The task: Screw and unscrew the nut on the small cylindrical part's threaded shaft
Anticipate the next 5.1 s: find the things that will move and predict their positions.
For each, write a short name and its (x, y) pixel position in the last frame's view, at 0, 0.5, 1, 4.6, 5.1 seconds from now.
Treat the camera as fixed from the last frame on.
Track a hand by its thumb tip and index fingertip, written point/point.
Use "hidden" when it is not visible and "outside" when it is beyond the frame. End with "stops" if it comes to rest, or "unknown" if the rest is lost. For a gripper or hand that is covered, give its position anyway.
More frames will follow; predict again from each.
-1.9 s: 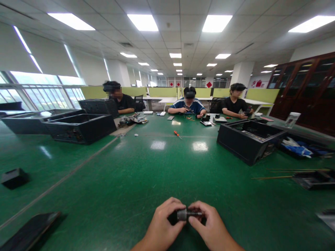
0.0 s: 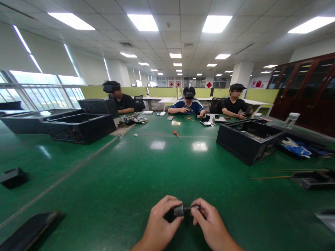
right hand: (191, 208)/(190, 212) (195, 205)/(191, 204) (197, 204)/(193, 202) (192, 229)/(181, 228) (192, 230)/(182, 229)

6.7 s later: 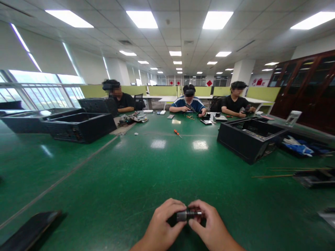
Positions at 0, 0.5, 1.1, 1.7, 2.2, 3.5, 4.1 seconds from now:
small metal cylindrical part with threaded shaft: (182, 216) (182, 217) (181, 216) (181, 214) (179, 211) (178, 208) (177, 208)
small metal nut: (196, 214) (196, 215) (196, 213) (196, 212) (195, 208) (196, 205) (196, 203)
left hand: (184, 220)/(189, 211) (185, 220)/(188, 212) (183, 219)/(187, 212) (183, 218)/(187, 209) (181, 216)/(184, 206) (180, 214)/(182, 204) (180, 213)/(182, 203)
right hand: (191, 223)/(187, 212) (189, 218)/(187, 217) (189, 218)/(188, 217) (190, 212)/(189, 218) (190, 210)/(189, 212) (194, 204)/(192, 207) (196, 203)/(194, 206)

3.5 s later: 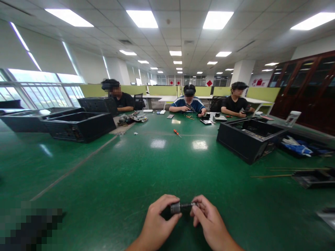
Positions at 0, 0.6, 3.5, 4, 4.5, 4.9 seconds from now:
small metal cylindrical part with threaded shaft: (176, 208) (175, 207) hidden hidden hidden (177, 200)
small metal nut: (194, 204) (194, 203) hidden hidden hidden (185, 194)
right hand: (193, 204)/(190, 206) (194, 203)/(192, 206) (190, 231)/(177, 230) (190, 233)/(177, 230) (187, 232)/(176, 226) (191, 216)/(192, 196)

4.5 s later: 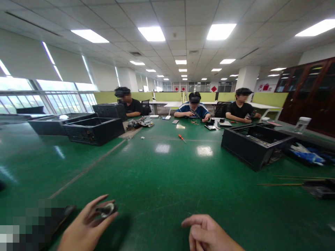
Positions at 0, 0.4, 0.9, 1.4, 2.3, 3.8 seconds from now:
small metal cylindrical part with threaded shaft: hidden (182, 202) (187, 216) (187, 215) (186, 213) (165, 197)
small metal nut: hidden (190, 196) (200, 216) (199, 216) (199, 212) (213, 203)
right hand: (192, 233)/(181, 228) (196, 219)/(196, 200) (194, 223)/(191, 211) (192, 216)/(191, 217) (193, 214)/(194, 217) (213, 194)/(211, 214)

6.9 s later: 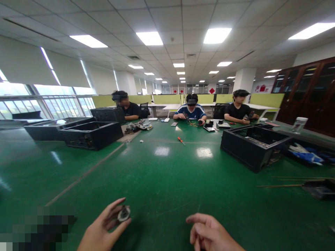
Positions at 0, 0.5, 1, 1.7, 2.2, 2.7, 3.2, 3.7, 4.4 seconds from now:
small metal cylindrical part with threaded shaft: (124, 214) (188, 216) (189, 217) (189, 210) (188, 211) (188, 212) (188, 211) (185, 209) (164, 195)
small metal nut: hidden (201, 215) (202, 217) (202, 213) (203, 213) (203, 211) (202, 210) (202, 208) (222, 204)
left hand: (132, 217)/(126, 202) (188, 224)/(192, 207) (192, 223)/(195, 212) (190, 220)/(190, 206) (190, 219)/(190, 206) (191, 220)/(190, 207) (190, 221)/(190, 206) (188, 217)/(186, 206) (168, 199)/(161, 194)
right hand: (196, 226)/(186, 223) (199, 229)/(197, 202) (197, 226)/(194, 217) (196, 214)/(195, 215) (197, 212)/(196, 215) (201, 204)/(200, 225) (203, 204)/(202, 224) (204, 207)/(203, 210) (221, 195)/(222, 213)

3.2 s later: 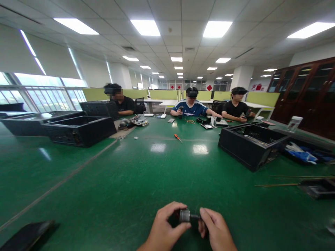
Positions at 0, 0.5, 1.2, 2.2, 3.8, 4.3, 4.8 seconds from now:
small metal cylindrical part with threaded shaft: (185, 215) (181, 214) (159, 198) outside outside (81, 236) (99, 217)
small metal nut: (200, 214) (199, 212) (220, 207) (198, 226) hidden hidden hidden
left hand: (187, 226)/(186, 210) (184, 222)/(183, 210) (163, 203)/(155, 197) (138, 243)/(142, 224) unknown
right hand: (200, 208)/(200, 229) (202, 211)/(200, 214) (220, 197)/(220, 216) (201, 224)/(197, 229) (192, 239)/(182, 224) (192, 241)/(182, 225) (191, 244)/(181, 228)

